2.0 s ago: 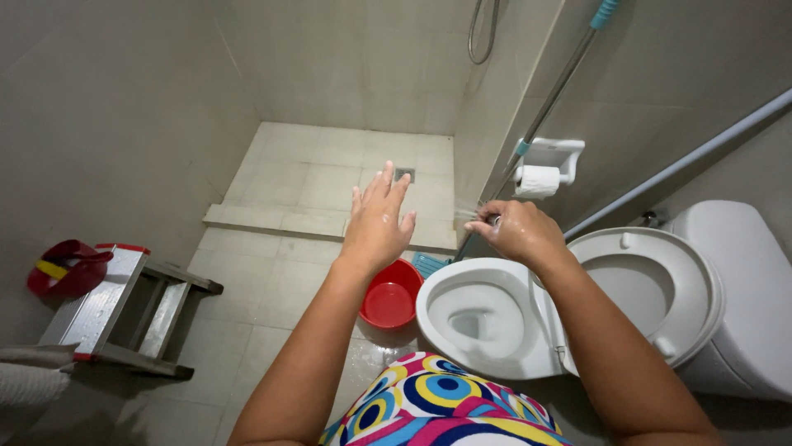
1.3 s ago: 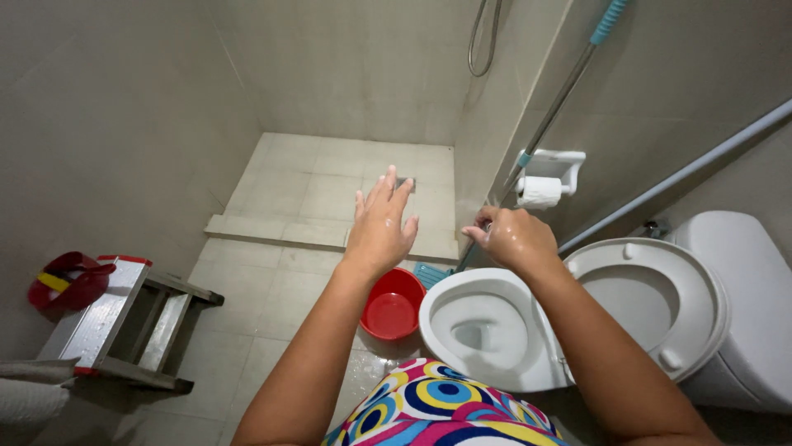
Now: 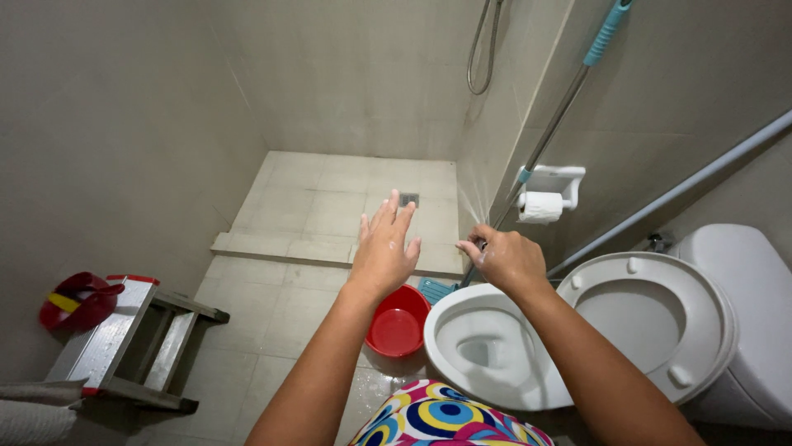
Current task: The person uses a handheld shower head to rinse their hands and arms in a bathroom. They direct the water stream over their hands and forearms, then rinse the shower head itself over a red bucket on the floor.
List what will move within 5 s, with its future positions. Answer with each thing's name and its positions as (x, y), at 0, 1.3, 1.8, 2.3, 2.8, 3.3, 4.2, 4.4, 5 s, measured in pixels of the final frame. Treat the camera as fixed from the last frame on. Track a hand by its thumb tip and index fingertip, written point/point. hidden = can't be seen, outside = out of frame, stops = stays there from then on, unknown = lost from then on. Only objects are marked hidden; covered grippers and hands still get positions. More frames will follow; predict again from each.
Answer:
chrome handheld sprayer with hose: (480, 244) (479, 246) (483, 247) (478, 250) (486, 247) (498, 248) (485, 262) (485, 265) (494, 255)
left hand: (417, 242)/(411, 205) (415, 245)/(410, 208) (407, 246)/(402, 210) (406, 250)/(401, 222) (404, 249)/(397, 216) (409, 250)/(402, 216) (408, 257)/(400, 223) (408, 261)/(398, 229) (406, 257)/(394, 220)
right hand: (457, 246)/(473, 247) (457, 250)/(471, 249) (453, 250)/(464, 248) (447, 256)/(454, 251) (455, 250)/(467, 248) (469, 250)/(485, 252) (458, 271)/(460, 263) (459, 276)/(459, 268) (467, 265)/(466, 254)

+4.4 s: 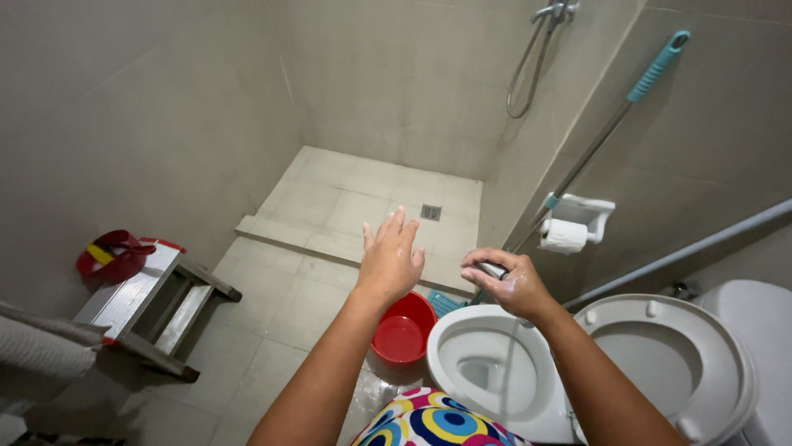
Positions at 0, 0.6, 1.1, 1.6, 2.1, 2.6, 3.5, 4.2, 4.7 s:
chrome handheld sprayer with hose: (491, 269) (502, 260) (500, 243) (484, 226) (479, 231) (492, 266) (492, 288) (476, 289) (474, 276)
left hand: (419, 254)/(415, 223) (418, 250)/(411, 214) (434, 245)/(425, 202) (425, 242)/(414, 192) (405, 254)/(393, 201) (422, 275)/(411, 224) (428, 294)/(422, 243) (418, 291)/(406, 244) (416, 288)/(398, 240)
right hand: (465, 275)/(466, 268) (474, 266)/(475, 256) (470, 247)/(473, 237) (457, 230)/(460, 219) (451, 233)/(456, 221) (463, 268)/(466, 257) (462, 291)/(466, 277) (448, 295)/(451, 280) (450, 287)/(448, 272)

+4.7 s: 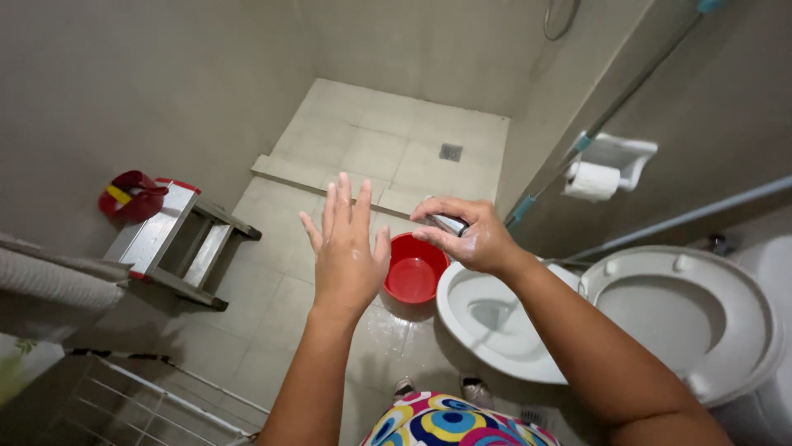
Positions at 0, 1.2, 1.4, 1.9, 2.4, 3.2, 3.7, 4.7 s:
chrome handheld sprayer with hose: (447, 223) (454, 234) (448, 234) (453, 234) (459, 236) (460, 232) (464, 226) (485, 223)
left hand: (386, 234)/(365, 183) (356, 232)/(334, 189) (344, 243)/(326, 200) (324, 255)/(317, 208) (334, 252)/(327, 207) (332, 250)/(325, 205) (333, 251)/(327, 204) (403, 234)/(399, 186)
right hand: (420, 235)/(419, 218) (430, 249)/(429, 237) (425, 250)/(426, 238) (434, 250)/(440, 240) (437, 251)/(444, 242) (434, 246)/(443, 239) (438, 239)/(448, 231) (457, 235)/(469, 232)

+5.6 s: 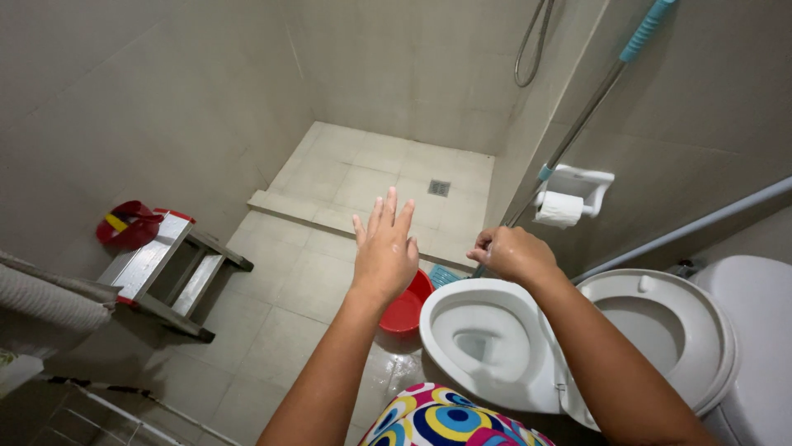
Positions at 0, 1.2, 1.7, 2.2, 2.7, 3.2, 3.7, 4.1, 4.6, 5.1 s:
chrome handheld sprayer with hose: (488, 248) (491, 235) (495, 233) (479, 239) (462, 261) (483, 287) (461, 273) (451, 220) (427, 167) (414, 132)
left hand: (411, 243)/(410, 202) (411, 244)/(407, 203) (409, 244)/(404, 203) (398, 248)/(393, 211) (370, 258)/(360, 218) (329, 269)/(317, 230) (303, 253)/(291, 213) (299, 213)/(292, 174) (310, 124)/(317, 88) (333, 92)/(342, 64)
right hand: (468, 256)/(479, 251) (466, 242)/(478, 238) (471, 239)/(481, 237) (451, 248)/(455, 247) (437, 271)/(437, 261) (459, 292)/(460, 276) (436, 271)/(438, 256) (430, 217)/(432, 202) (413, 162)/(417, 150) (403, 128)/(408, 116)

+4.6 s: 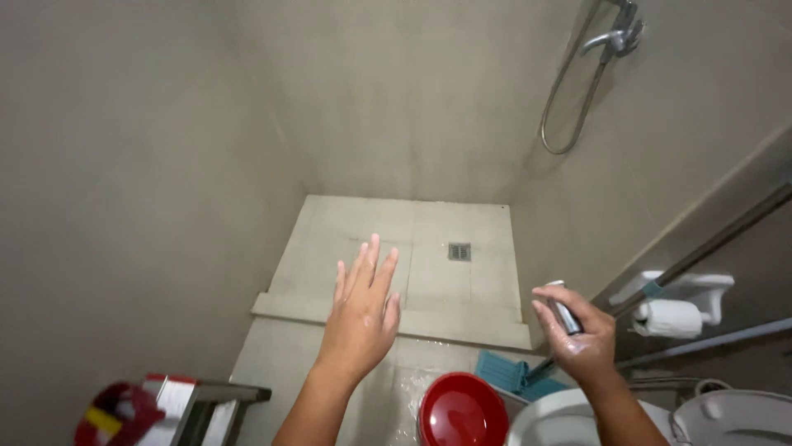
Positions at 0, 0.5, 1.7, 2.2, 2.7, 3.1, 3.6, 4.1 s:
chrome handheld sprayer with hose: (566, 315) (515, 258) (542, 214) (607, 219) (677, 271) (667, 254) (618, 255) (539, 256)
left hand: (394, 299)/(392, 251) (385, 222)/(387, 186) (447, 135)/(464, 109) (554, 136)/(585, 108) (649, 186)/(705, 147) (662, 194)/(728, 164) (646, 220)/(721, 193) (597, 237)/(665, 221)
right hand: (537, 307)/(541, 292) (493, 251)/(496, 236) (525, 205)/(535, 194) (593, 208)/(607, 197) (670, 253)/(692, 251) (670, 239)/(693, 240) (627, 242)/(644, 245) (559, 251)/(569, 257)

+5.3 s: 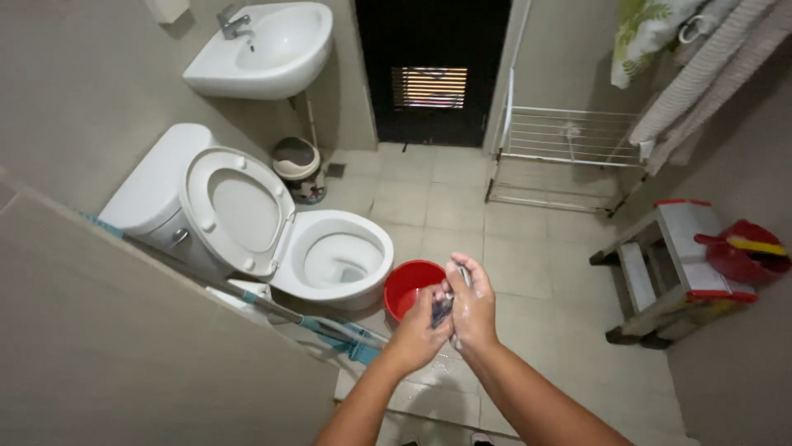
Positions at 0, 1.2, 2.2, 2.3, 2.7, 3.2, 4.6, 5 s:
chrome handheld sprayer with hose: (450, 295) (484, 365) (546, 397) (553, 400) (548, 383) (531, 342) (534, 353) (527, 350)
left hand: (456, 321)/(442, 288) (481, 381)/(486, 366) (533, 410)/(517, 410) (557, 426)/(549, 427) (541, 413)/(541, 387) (528, 347)/(530, 339) (531, 361)/(529, 356) (523, 359)/(519, 355)
right hand: (450, 267)/(451, 257) (466, 368)/(477, 347) (539, 399)/(541, 380) (539, 403)/(541, 385) (532, 379)/(535, 366) (521, 343)/(531, 326) (523, 352)/(525, 346) (518, 349)/(516, 340)

